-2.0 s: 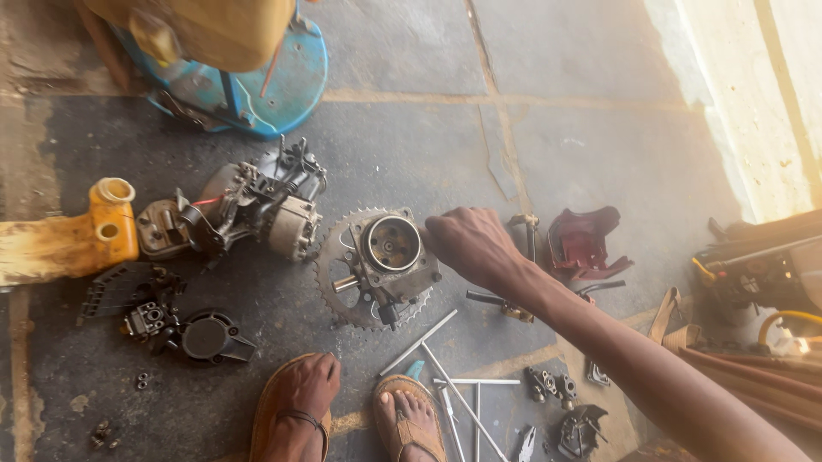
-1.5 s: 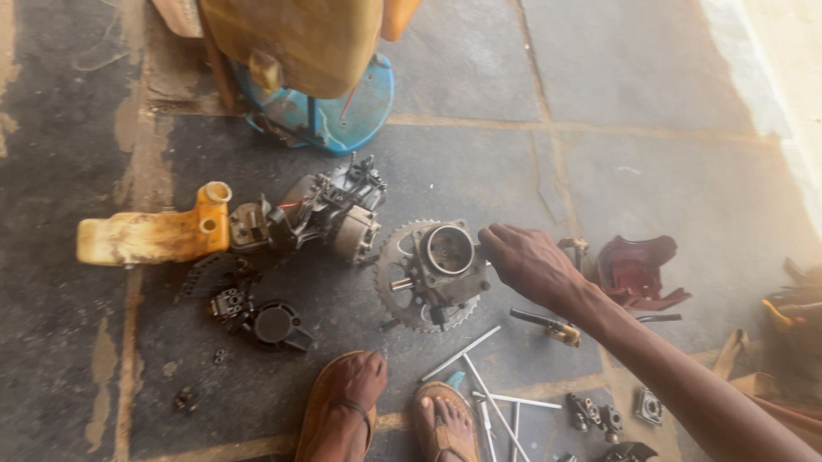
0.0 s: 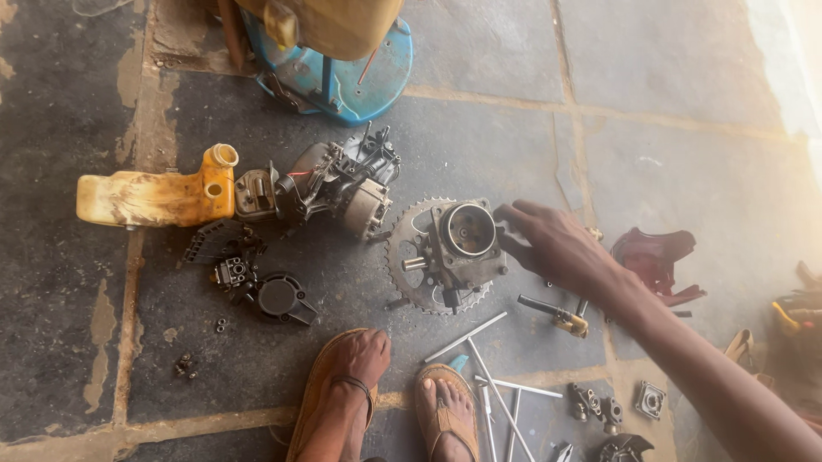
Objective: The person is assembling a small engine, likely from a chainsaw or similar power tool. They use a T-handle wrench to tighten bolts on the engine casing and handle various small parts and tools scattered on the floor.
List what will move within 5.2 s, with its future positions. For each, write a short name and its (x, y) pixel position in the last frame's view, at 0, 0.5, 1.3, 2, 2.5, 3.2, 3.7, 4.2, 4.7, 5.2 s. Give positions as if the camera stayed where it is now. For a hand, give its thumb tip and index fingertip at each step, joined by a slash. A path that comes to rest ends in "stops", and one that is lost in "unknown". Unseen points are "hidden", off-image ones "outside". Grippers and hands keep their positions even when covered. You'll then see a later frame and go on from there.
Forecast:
grey metal pump housing with round clutch drum: (466, 248) (466, 248) (466, 248) (466, 248) (466, 248) (466, 248) (465, 245) (462, 266) (479, 270) (479, 270)
left hand: (386, 335)/(379, 345) (384, 337)/(378, 346) (386, 337)/(378, 346) (384, 336)/(378, 344) (383, 335)/(378, 344) (387, 333)/(382, 343) (394, 326)/(387, 341) (329, 297)/(365, 292) (319, 289)/(376, 269) (335, 302)/(396, 291)
right hand: (500, 233)/(494, 221) (505, 242)/(497, 225) (508, 243)/(493, 233) (505, 243)/(493, 234) (511, 239)/(512, 237) (504, 239)/(514, 238) (448, 251)/(476, 193) (461, 299)/(433, 254) (460, 360)/(427, 318) (381, 368)/(349, 344)

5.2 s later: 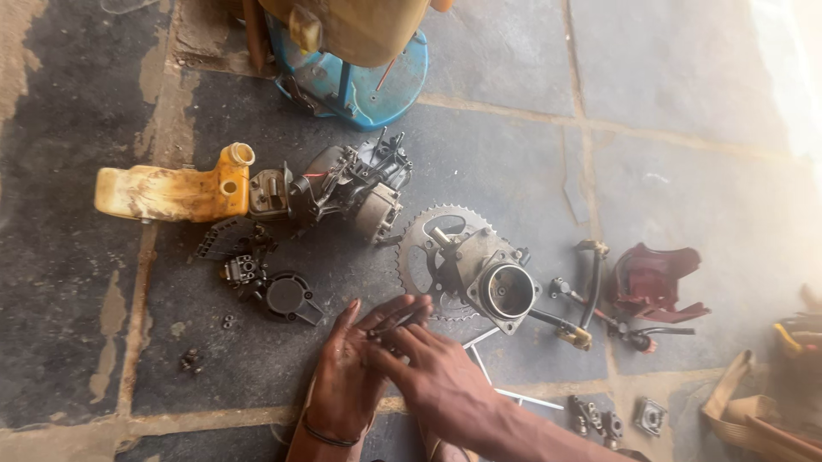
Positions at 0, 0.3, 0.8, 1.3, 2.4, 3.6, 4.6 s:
handful of small metal nuts and washers: (374, 338) (333, 344) (347, 325) (361, 323) (373, 331) hidden hidden
left hand: (348, 306)/(408, 297) (323, 329)/(334, 325) (356, 325)/(357, 304) (375, 324)/(377, 306) (390, 325)/(390, 319) (481, 292)/(482, 276) (489, 305)/(490, 273)
right hand: (392, 373)/(362, 348) (413, 375)/(406, 356) (513, 334)/(519, 319) (514, 329)/(525, 316) (497, 318)/(514, 306) (508, 321)/(510, 318) (507, 322)/(509, 320)

